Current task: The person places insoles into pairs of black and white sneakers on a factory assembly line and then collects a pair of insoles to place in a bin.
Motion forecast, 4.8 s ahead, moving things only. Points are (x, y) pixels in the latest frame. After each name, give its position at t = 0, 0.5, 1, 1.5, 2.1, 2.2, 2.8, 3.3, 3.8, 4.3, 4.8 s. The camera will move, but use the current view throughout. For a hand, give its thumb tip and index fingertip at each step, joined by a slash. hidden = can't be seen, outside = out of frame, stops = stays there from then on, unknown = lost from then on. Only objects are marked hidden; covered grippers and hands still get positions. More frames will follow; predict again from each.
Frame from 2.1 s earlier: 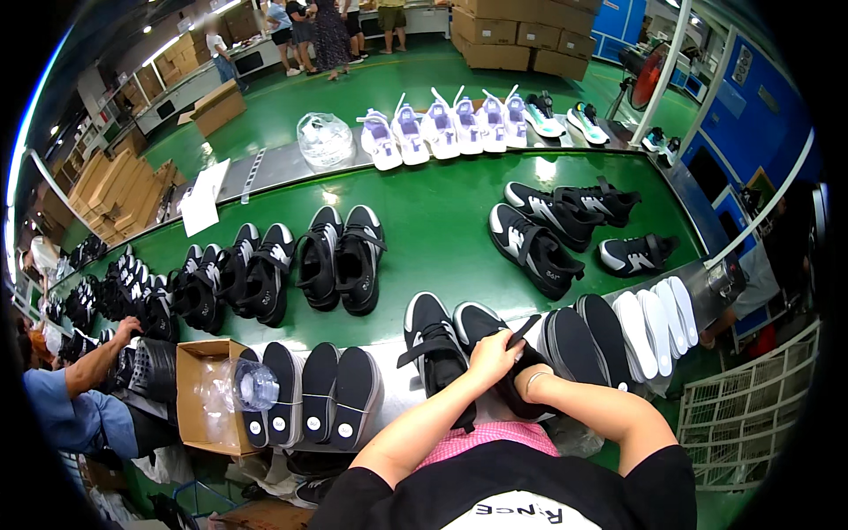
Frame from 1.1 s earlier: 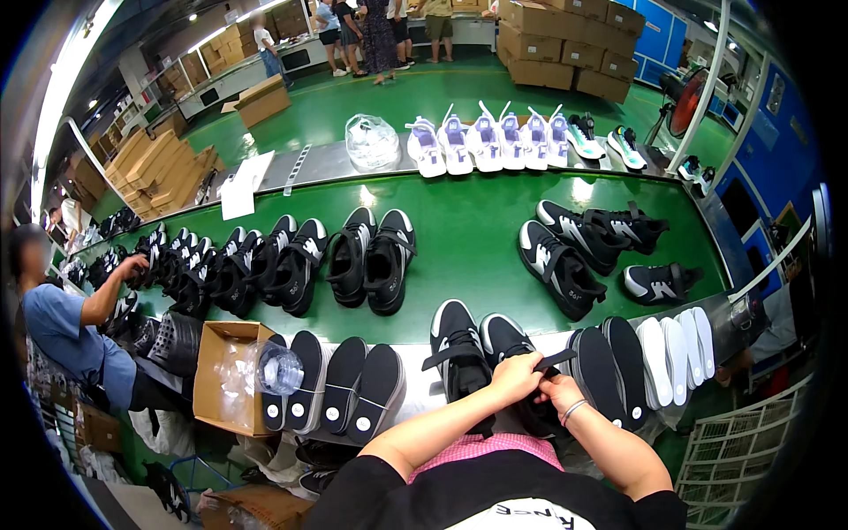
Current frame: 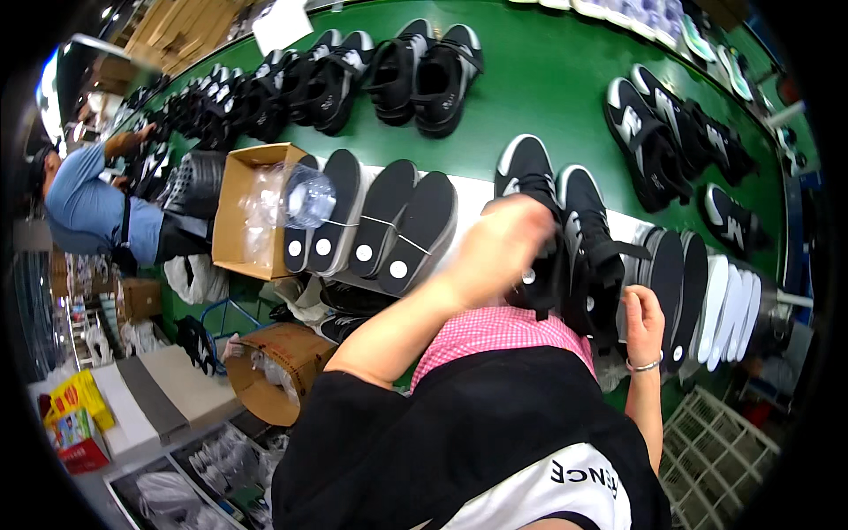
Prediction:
black and white sneaker: (527, 199) (524, 188) (498, 66) (473, 58) stops
black and white sneaker: (590, 252) (577, 220) (557, 98) (527, 77) stops
black and white sneaker: (645, 143) (645, 143) (645, 143) (635, 128) (576, 222) (573, 227) (577, 228) (573, 237) (569, 229) (561, 222) (566, 229)
black and white sneaker: (669, 117) (669, 117) (669, 117) (659, 104) (628, 211) (625, 220) stops
black insole with grey underside: hidden hidden hidden hidden (666, 292) (666, 292) (662, 274) (591, 284) (585, 273) hidden hidden
left hand: (525, 225)/(523, 219) (537, 259)/(518, 207) (528, 119)/(524, 83) (544, 180)/(537, 150) (580, 274)/(551, 236) (574, 281)/(548, 237) (601, 244)/(595, 233) (589, 213)/(580, 214) stops
right hand: (626, 299)/(622, 297) (573, 280)/(584, 264) (663, 180)/(671, 167) (662, 151)/(669, 152) (594, 267)/(607, 269) (595, 278)/(607, 280) (643, 295)/(667, 286) (605, 321)/(611, 318) (584, 317)/(603, 301) (570, 279)/(571, 270) (577, 290)/(574, 287)

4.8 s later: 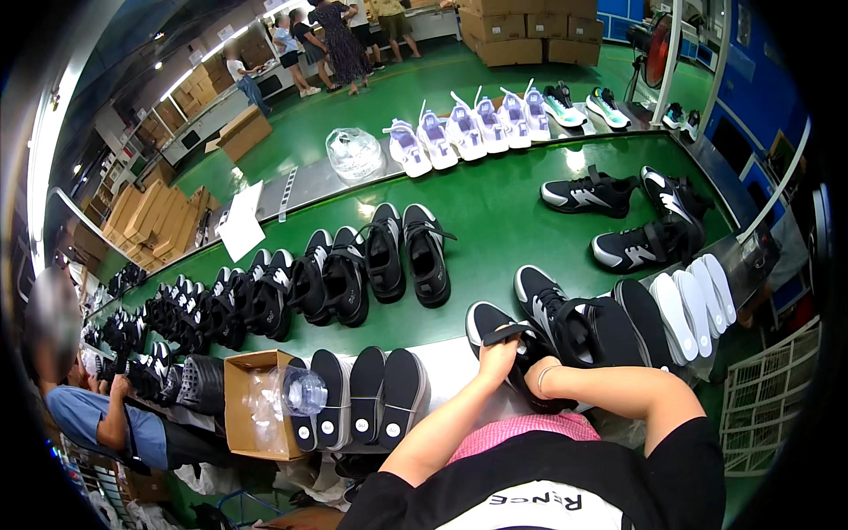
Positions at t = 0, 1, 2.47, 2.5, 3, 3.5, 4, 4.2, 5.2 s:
black and white sneaker: (554, 315) (554, 315) (559, 331) (557, 332) (556, 342) (553, 341) (556, 342) (557, 344) (545, 341)
black insole with grey underside: (643, 322) (643, 322) (646, 367) (646, 373) (582, 359) (566, 359) (570, 362) (572, 364) (565, 371)
left hand: (519, 332)/(518, 331) (518, 333)/(515, 329) (575, 326)/(565, 308) (573, 325)/(562, 310) (569, 331)/(562, 319) (566, 321)/(559, 319) (565, 324)/(557, 321) (563, 325)/(556, 323) (581, 356)/(572, 339)
right hand: (543, 389)/(541, 387) (522, 356)/(522, 363) (654, 368)/(650, 378) (649, 371)/(646, 380) (587, 391)/(596, 366) (578, 366)/(577, 365) (582, 375)/(584, 372) (592, 395)/(591, 393) (592, 363)/(590, 374)

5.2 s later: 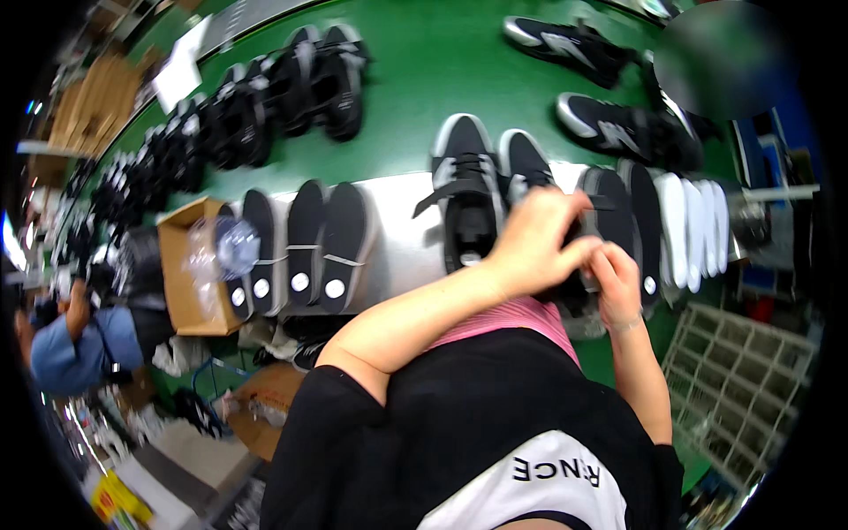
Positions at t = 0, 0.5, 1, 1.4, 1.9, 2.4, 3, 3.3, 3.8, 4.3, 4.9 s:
black and white sneaker: (466, 192) (466, 192) (425, 130) (372, 57) stops
black and white sneaker: (541, 205) (536, 208) (485, 175) (430, 68) stops
black and white sneaker: (610, 129) (610, 129) (610, 125) (585, 126) (537, 102) (442, 207) hidden hidden hidden hidden hidden
black and white sneaker: (567, 49) (567, 49) (567, 49) (567, 49) (566, 43) (515, 202) hidden hidden hidden hidden hidden
black insole with grey underside: (547, 244) (542, 247) (474, 204) (446, 71) hidden hidden hidden hidden hidden hidden hidden
left hand: (584, 241)/(577, 215) (227, 232)/(199, 224) (446, 184)/(442, 135) (430, 81)/(418, 47) (482, 179)/(475, 156) (460, 260)/(443, 233) (678, 395)/(705, 348) unknown
right hand: (590, 252)/(584, 264) (555, 262)/(555, 240) (640, 154)/(635, 140) (630, 109)/(624, 103) (583, 86)/(581, 85) (468, 262)/(475, 255) outside unknown

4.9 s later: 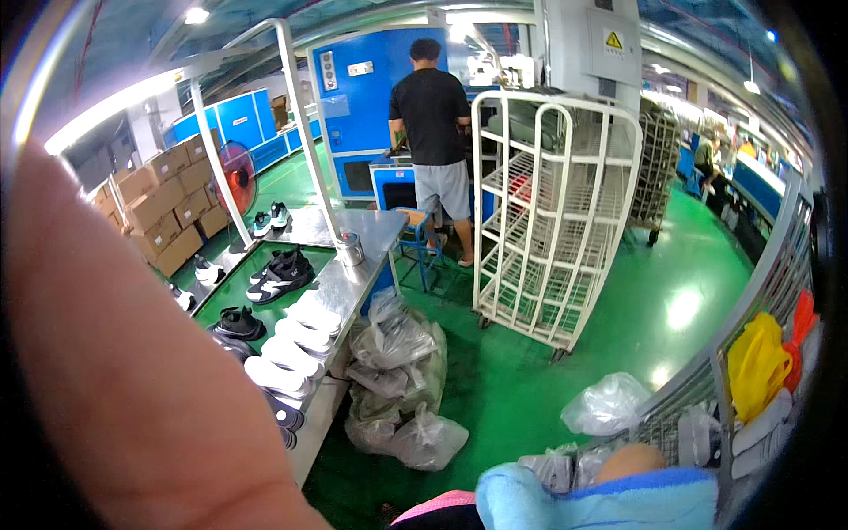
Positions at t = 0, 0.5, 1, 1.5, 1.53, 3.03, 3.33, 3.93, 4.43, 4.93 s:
black and white sneaker: hidden hidden (204, 500) (204, 500) (204, 500) (204, 500) (204, 500) (204, 500) (200, 481) (197, 477)
black and white sneaker: (220, 348) (220, 348) (220, 348) (220, 348) (220, 348) (220, 348) (220, 348) (220, 348) (220, 348) (204, 368)
blue towel: (596, 501) (443, 505) (487, 464) (548, 447) (568, 439) hidden (793, 238) hidden hidden hidden
right hand: (529, 490)/(510, 465) outside (502, 503)/(492, 475) (580, 510)/(581, 504) (606, 503)/(609, 497) unknown

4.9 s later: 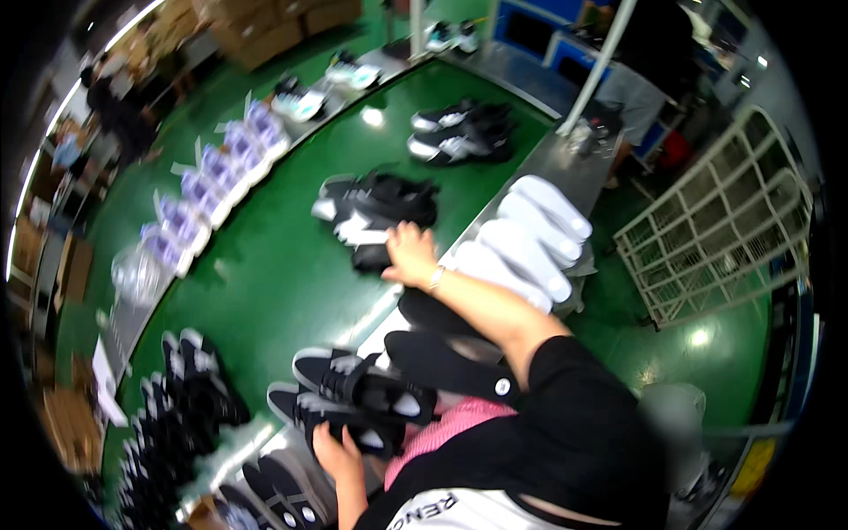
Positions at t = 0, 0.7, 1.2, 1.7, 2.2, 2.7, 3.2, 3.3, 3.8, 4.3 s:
black and white sneaker: (331, 419) (323, 418) (324, 430) (333, 427) (314, 430) (321, 428) (326, 422) (322, 425) (323, 425) (317, 432)
black and white sneaker: (364, 232) (381, 204) (347, 253) stops
black and white sneaker: (382, 199) (414, 178) (375, 226) stops
black insole with grey underside: (437, 315) (437, 315) (437, 315) (411, 335) (339, 441) (334, 443) (329, 453) (328, 455) (323, 465) (284, 504)
left hand: (347, 430)/(326, 424) (344, 438)/(327, 429) (324, 426)/(320, 421) (312, 399)/(323, 401) (305, 396)/(314, 397) (301, 401)/(313, 401) (300, 401)/(310, 399) (302, 401)/(311, 400) (301, 404)/(311, 402) (301, 408)/(313, 409)
right hand: (393, 271)/(395, 236) (408, 204)/(415, 194) (445, 385)/(446, 361) (435, 377)/(439, 364) (352, 433)/(352, 424) (363, 430)/(365, 427) (379, 424)/(380, 419) (379, 436)/(384, 430) (392, 442)/(400, 434) (322, 420)/(333, 427)

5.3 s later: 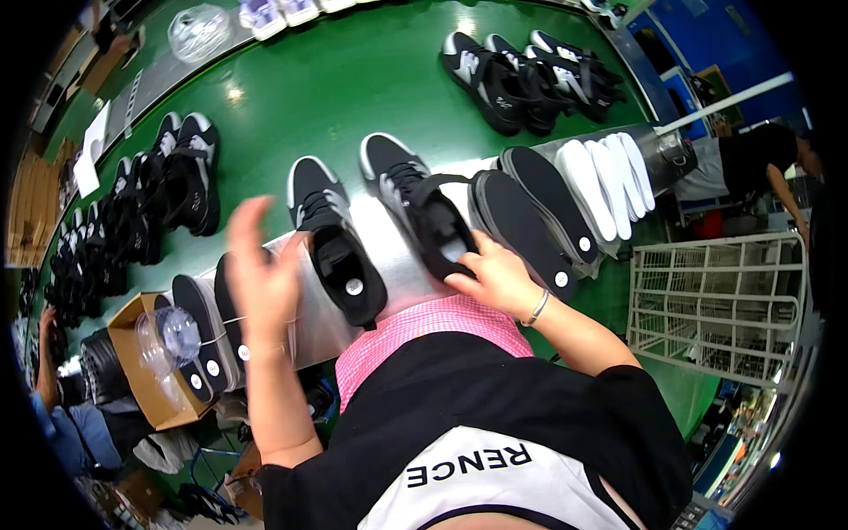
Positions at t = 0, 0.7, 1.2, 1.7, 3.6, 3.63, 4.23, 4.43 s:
black and white sneaker: (334, 241) (334, 241) (334, 241) (334, 241) (321, 262) (321, 261) (349, 140) (348, 135)
black and white sneaker: (419, 205) (410, 218) (405, 218) (414, 221) (364, 209) (362, 207) (360, 89) (359, 83)
black insole with grey underside: (550, 201) (555, 157) (449, 234) hidden hidden hidden hidden hidden
left hand: (292, 246)/(251, 208) (429, 202)/(417, 185) (426, 188)/(416, 182) (425, 191)/(417, 186) (148, 367)/(132, 364) (147, 382)/(133, 383) (309, 402)/(296, 412) (288, 413)/(292, 412)
right hand: (458, 279)/(467, 258) (565, 196)/(574, 190) (468, 255)/(474, 239) (460, 242)/(461, 242) (379, 262)/(408, 240) (367, 259)/(397, 232) (370, 115)/(377, 99) (368, 112)/(374, 96)

